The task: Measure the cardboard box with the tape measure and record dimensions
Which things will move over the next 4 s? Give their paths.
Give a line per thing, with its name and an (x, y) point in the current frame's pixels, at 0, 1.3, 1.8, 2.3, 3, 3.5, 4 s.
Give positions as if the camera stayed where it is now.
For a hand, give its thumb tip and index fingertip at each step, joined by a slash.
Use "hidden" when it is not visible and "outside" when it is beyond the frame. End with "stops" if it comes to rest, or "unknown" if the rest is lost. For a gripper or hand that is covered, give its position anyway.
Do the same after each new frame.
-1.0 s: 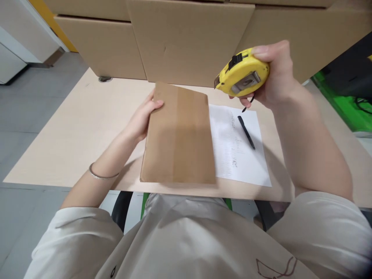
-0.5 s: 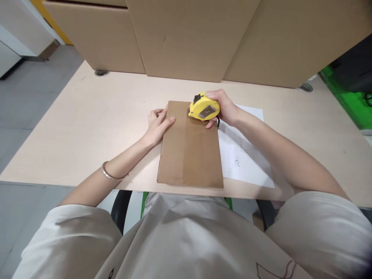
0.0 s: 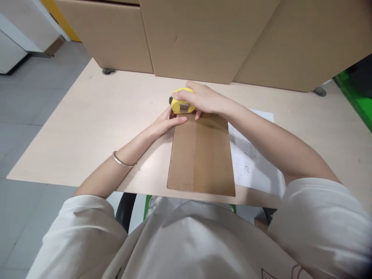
brown cardboard box: (202, 152) (201, 147) (201, 148) (202, 147) (190, 135) (200, 136) (201, 141)
yellow tape measure: (183, 102) (243, 108) (220, 102) (193, 95) (242, 93) (270, 138) hidden
left hand: (189, 118)/(190, 104) (182, 107)/(185, 105) (180, 106)/(185, 103) (165, 118)/(167, 100) (145, 145)/(154, 131) (175, 121)/(167, 102) (173, 125)/(176, 113)
right hand: (169, 94)/(180, 100) (235, 98)/(231, 109) unknown

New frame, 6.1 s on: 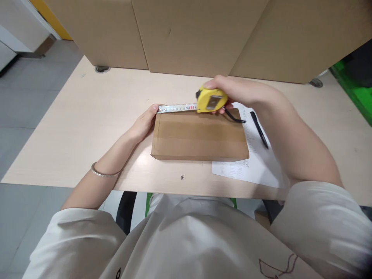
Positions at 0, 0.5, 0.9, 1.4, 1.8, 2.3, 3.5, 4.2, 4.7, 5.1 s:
yellow tape measure: (211, 100) (166, 101) (200, 106) (204, 114) stops
black pen: (259, 129) (259, 129) (259, 129) (259, 129) (270, 120) (293, 145) (298, 151) stops
left hand: (159, 102)/(169, 108) (169, 126)/(171, 103) (169, 126)/(169, 104) (167, 124)/(165, 101) (167, 121)/(164, 101) (165, 122)/(163, 100) (162, 126)/(162, 100) stops
right hand: (201, 87)/(205, 105) (150, 94)/(166, 103) (191, 118)/(191, 98) (252, 117)/(266, 124) (260, 131)/(264, 141) (248, 152)/(261, 152) (248, 153)/(260, 156) stops

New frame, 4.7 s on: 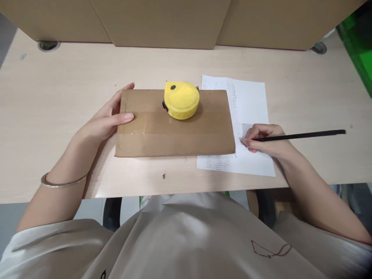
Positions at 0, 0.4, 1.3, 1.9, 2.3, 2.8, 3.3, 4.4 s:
black pen: (292, 136) (293, 136) (296, 137) (297, 137) (298, 136) stops
right hand: (237, 143)/(251, 143) (237, 142)/(252, 143) (241, 143)/(254, 144) (241, 143)/(254, 144) (241, 143)/(256, 144) stops

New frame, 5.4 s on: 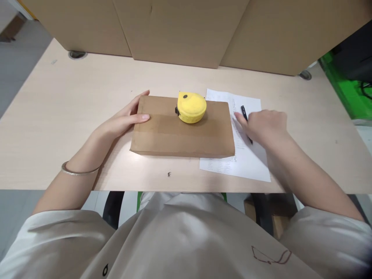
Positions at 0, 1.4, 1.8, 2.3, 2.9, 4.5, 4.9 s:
brown cardboard box: (184, 127) (182, 109) (194, 119) (195, 121) (197, 123) (157, 131) (192, 137)
yellow tape measure: (191, 107) (244, 47) (234, 30) (187, 38) (232, 44) (250, 58) (225, 79)
left hand: (150, 118)/(151, 93) (161, 182)/(167, 86) (162, 138)/(176, 96) unknown
right hand: (231, 116)/(249, 124) outside/(230, 41) outside/(222, 25) (161, 13)/(183, 55) (206, 14)/(215, 40) (251, 33)/(235, 58) (227, 50)/(217, 79)

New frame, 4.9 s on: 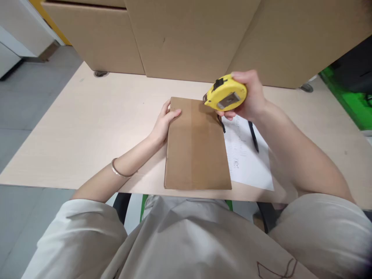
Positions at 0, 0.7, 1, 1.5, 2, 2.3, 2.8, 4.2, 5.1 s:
brown cardboard box: (197, 144) (195, 147) (196, 146) (195, 145) (195, 143) (194, 143) (195, 144) (192, 124) (192, 140)
yellow tape measure: (226, 95) (177, 98) (185, 100) (192, 100) (231, 101) (231, 101) (185, 99) (279, 124) (153, 107)
left hand: (182, 110)/(178, 100) (180, 116)/(180, 105) (179, 116)/(179, 103) (173, 102)/(176, 101) (174, 102)/(176, 102) (174, 102)/(176, 102) (172, 101)/(177, 102) (158, 107)/(156, 104) (166, 123)/(164, 113)
right hand: (227, 73)/(220, 94) (162, 84)/(173, 101) (169, 90)/(182, 102) (181, 91)/(189, 104) (221, 90)/(225, 105) (220, 88)/(225, 105) (167, 86)/(183, 100) (282, 108)/(262, 116) (136, 93)/(150, 113)

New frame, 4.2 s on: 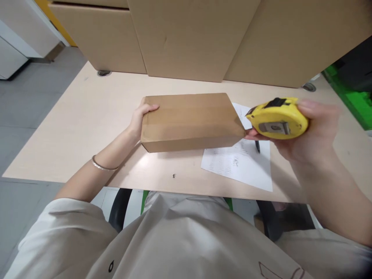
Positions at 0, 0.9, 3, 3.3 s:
brown cardboard box: (192, 121) (192, 138) stops
yellow tape measure: (278, 120) (153, 105) (220, 103) (179, 109)
left hand: (159, 104)/(156, 102) (166, 121)/(165, 111) (156, 104)/(164, 110) (160, 121)/(166, 102)
right hand: (281, 104)/(261, 112) (137, 91)/(150, 110) (210, 92)/(214, 106) (171, 109)/(182, 110)

